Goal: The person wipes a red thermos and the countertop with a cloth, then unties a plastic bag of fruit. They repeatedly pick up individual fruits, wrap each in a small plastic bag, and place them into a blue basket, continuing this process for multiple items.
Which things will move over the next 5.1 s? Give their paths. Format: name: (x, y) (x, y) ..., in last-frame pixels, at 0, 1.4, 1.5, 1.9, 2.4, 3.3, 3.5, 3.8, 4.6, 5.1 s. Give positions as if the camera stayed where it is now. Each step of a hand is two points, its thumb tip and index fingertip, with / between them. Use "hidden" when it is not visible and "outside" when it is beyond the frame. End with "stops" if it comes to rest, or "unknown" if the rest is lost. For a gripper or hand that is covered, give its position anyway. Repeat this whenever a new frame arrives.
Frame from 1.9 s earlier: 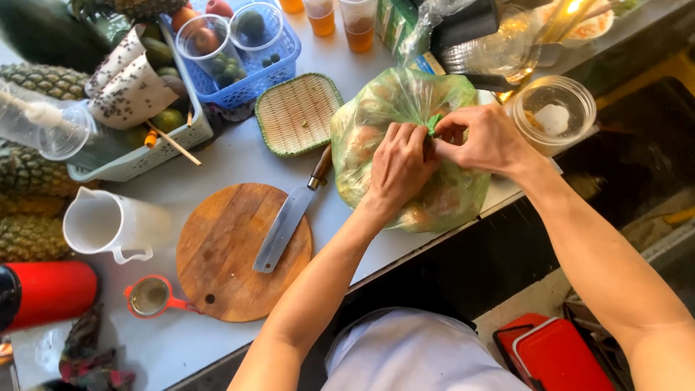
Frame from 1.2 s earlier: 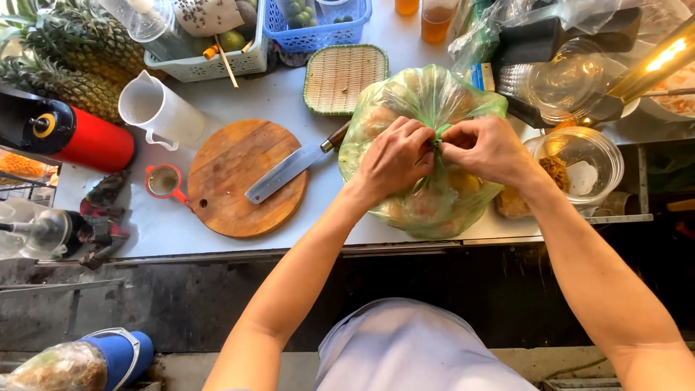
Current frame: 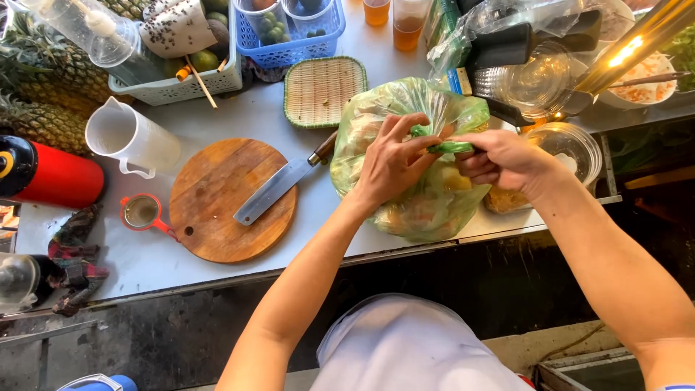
left hand: (433, 155)/(438, 141) (432, 162)/(437, 150) (433, 164)/(437, 151) (436, 163)/(440, 155) (434, 162)/(438, 149) (420, 152)/(413, 141) (410, 154)/(416, 138) (407, 153)/(410, 144) (411, 154)/(421, 140) (414, 150)/(421, 135)
right hand: (457, 137)/(472, 152) (445, 167)/(438, 143) (446, 158)/(444, 146) (462, 149)/(465, 163) (450, 161)/(447, 148) (429, 135)/(432, 133) (427, 132)/(427, 131) (426, 134)/(427, 140) (431, 137)/(432, 149) (427, 136)/(425, 144)

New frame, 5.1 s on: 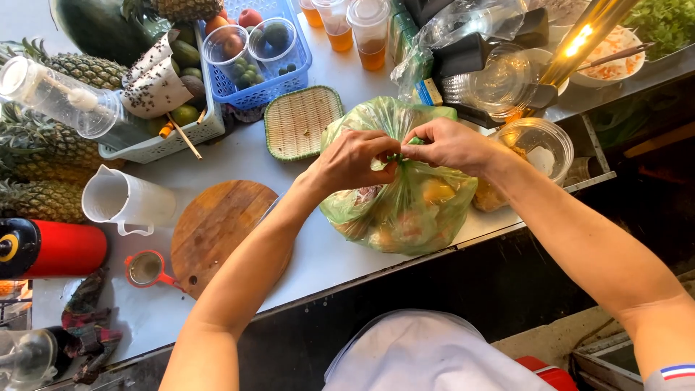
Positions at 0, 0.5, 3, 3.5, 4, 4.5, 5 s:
green plastic bag of fruit: (397, 176) (398, 176) (389, 149) (405, 165) (414, 163) (421, 162) (434, 156)
left hand: (392, 168)/(396, 153) (394, 159)/(397, 153) (406, 132)/(397, 131) (394, 123)/(396, 126) (344, 126)/(348, 100) (354, 128)/(361, 140) (374, 180)/(358, 142)

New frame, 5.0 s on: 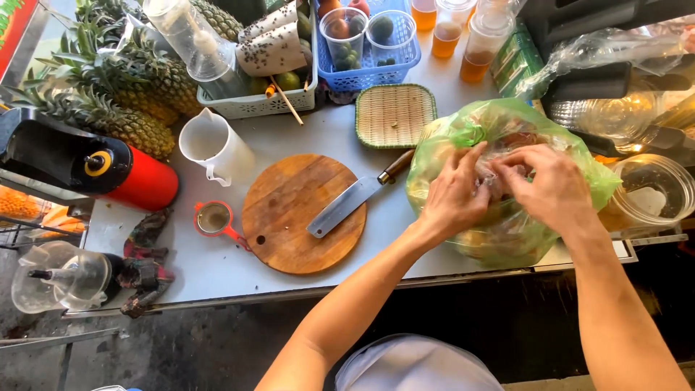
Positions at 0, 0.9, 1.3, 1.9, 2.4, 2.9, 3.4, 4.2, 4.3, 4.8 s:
green plastic bag of fruit: (505, 182) (463, 173) stops
pinkish-red apple: (494, 179) (339, 179) (239, 234) (208, 229) (214, 194) (146, 301) (170, 291) (250, 234) (271, 213) (282, 202)
small clear plastic wrapper: (494, 177) (341, 172) (244, 226) (213, 222) (221, 187) (156, 296) (179, 288) (263, 234) (280, 213) (291, 201)
sticky fly paper sheet: (271, 46) (271, 46) (268, 47) (288, 50) (282, 29) (202, 148) (220, 165) (209, 165) stops
translucent measuring jug: (215, 148) (215, 148) (215, 148) (215, 148) (216, 146) (133, 240) (153, 239) stops
left hand: (495, 186)/(485, 145) (320, 165)/(331, 160) (218, 221)/(236, 215) (190, 218)/(210, 209) (206, 160)/(218, 183) (120, 271)/(145, 280) (148, 269)/(171, 275) (240, 207)/(254, 213) (259, 186)/(274, 195) (274, 178)/(285, 184)
right hand: (499, 168)/(502, 163) (351, 165)/(344, 146) (297, 47)/(297, 52) (302, 14)/(304, 16) outside (212, 111)/(207, 113) (237, 140)/(243, 134) (374, 12)/(376, 3) (371, 29)/(367, 11) (363, 47)/(361, 24)

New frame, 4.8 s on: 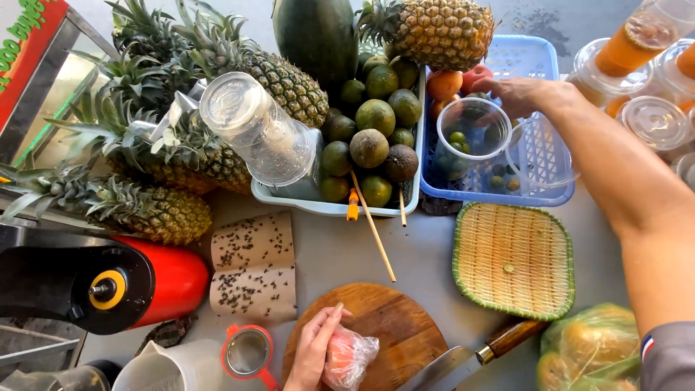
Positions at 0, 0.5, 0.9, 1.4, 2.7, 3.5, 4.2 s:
pinkish-red apple: (342, 355) (341, 354) (340, 353) (341, 357) (327, 338) (363, 362) (360, 361)
small clear plastic wrapper: (354, 356) (353, 355) (352, 353) (352, 358) (332, 326) (364, 353) (362, 345)
green orange: hidden hidden hidden (401, 66) hidden (350, 64) (350, 64)
left hand: (335, 312)/(348, 318) (335, 312)/(349, 316) (334, 311)/(348, 315) (336, 314)/(351, 320) (312, 314)/(321, 299) (350, 359)/(352, 345) (361, 349)/(338, 333)
right hand: (477, 131)/(477, 94) (484, 141)/(474, 95) (485, 135)/(465, 101) (411, 90)/(372, 52) (343, 356)/(350, 337) (367, 351)/(365, 335) (378, 341)/(382, 300)

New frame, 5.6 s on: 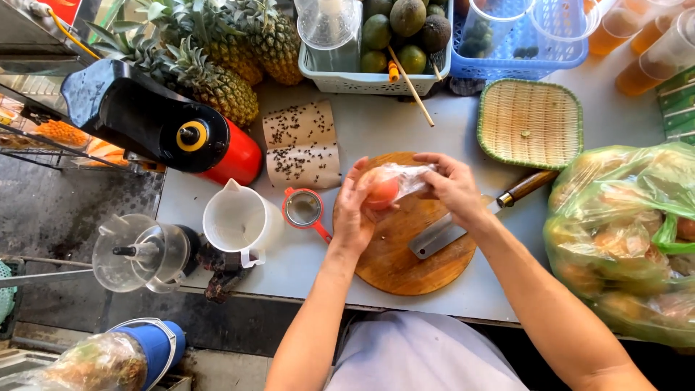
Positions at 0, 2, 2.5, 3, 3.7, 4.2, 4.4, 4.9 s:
pinkish-red apple: (380, 189) outside hidden hidden hidden hidden hidden outside
right hand: (422, 172)/(414, 160) outside outside outside outside outside outside outside

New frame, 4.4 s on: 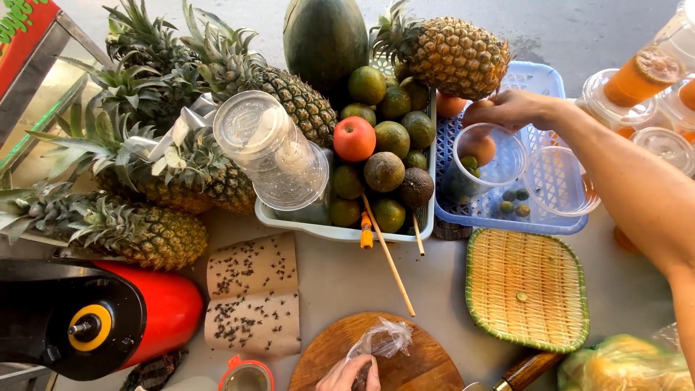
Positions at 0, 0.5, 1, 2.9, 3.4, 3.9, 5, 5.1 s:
small clear plastic wrapper: (382, 339) (386, 336) (384, 336) (360, 320) (384, 323) (376, 342) stops
sticky fly paper sheet: (253, 295) (253, 295) (253, 295) (253, 295) (253, 295) (263, 288) (285, 297) (287, 296)
orange-red apple: (478, 115) (527, 120) (554, 121) (340, 99) stops
ripe pineapple: (459, 58) (459, 58) (459, 58) (472, 107) (444, 153) (347, 312) (202, 265) (207, 263)
left hand: (370, 365)/(366, 358) (373, 368)/(369, 359) (373, 368)/(368, 360) (362, 368)/(346, 357) outside/(368, 384) (252, 301)/(208, 289) (258, 338)/(266, 349) (259, 334)/(266, 347)
right hand: (470, 117)/(467, 124) (503, 123)/(518, 99) (539, 107)/(549, 105) (475, 104)/(482, 95) unknown

